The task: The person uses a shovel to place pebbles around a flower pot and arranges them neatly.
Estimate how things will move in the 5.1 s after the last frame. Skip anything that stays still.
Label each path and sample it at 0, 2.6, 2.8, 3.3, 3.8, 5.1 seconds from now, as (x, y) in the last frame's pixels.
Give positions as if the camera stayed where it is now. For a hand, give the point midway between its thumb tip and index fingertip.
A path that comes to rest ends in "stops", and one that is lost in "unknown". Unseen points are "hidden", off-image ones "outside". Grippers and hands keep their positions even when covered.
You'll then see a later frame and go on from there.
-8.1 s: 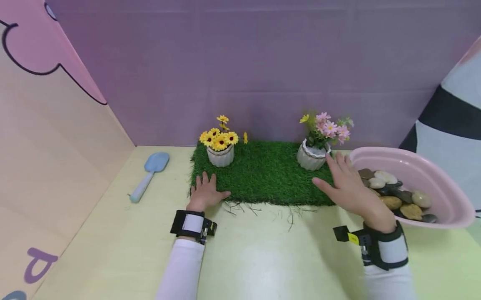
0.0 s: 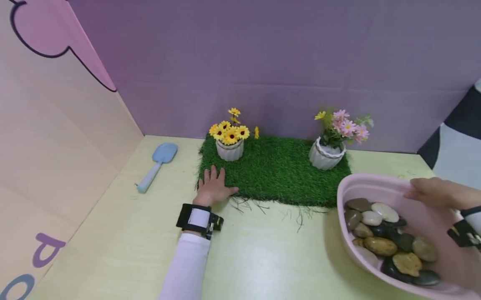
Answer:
pink plastic basin of pebbles: hidden (350, 233) (348, 233) (343, 232) (339, 231) (311, 228)

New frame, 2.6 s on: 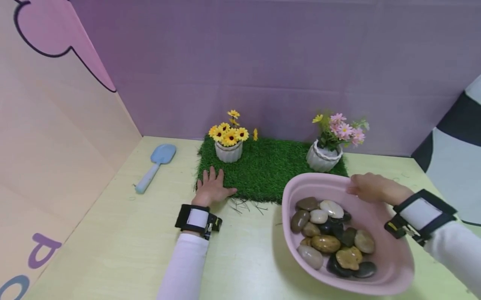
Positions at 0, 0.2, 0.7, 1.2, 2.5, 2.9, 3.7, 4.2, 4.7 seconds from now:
pink plastic basin of pebbles: (346, 233) (345, 233) (340, 232) (336, 232) (309, 229) (301, 226) (288, 223) (284, 221) (284, 221)
right hand: (351, 191) (350, 191) (345, 191) (343, 190) (322, 186) (314, 184) (304, 183) (302, 183) (301, 176)

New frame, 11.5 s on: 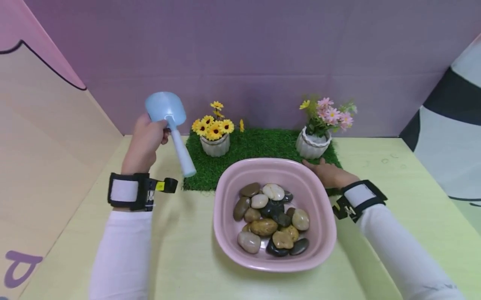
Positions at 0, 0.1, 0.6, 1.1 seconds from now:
light blue shovel: (172, 125) (174, 125) (190, 129) hidden
left hand: (165, 117) (167, 116) (182, 118) unknown
right hand: (306, 169) (306, 168) (304, 154) unknown

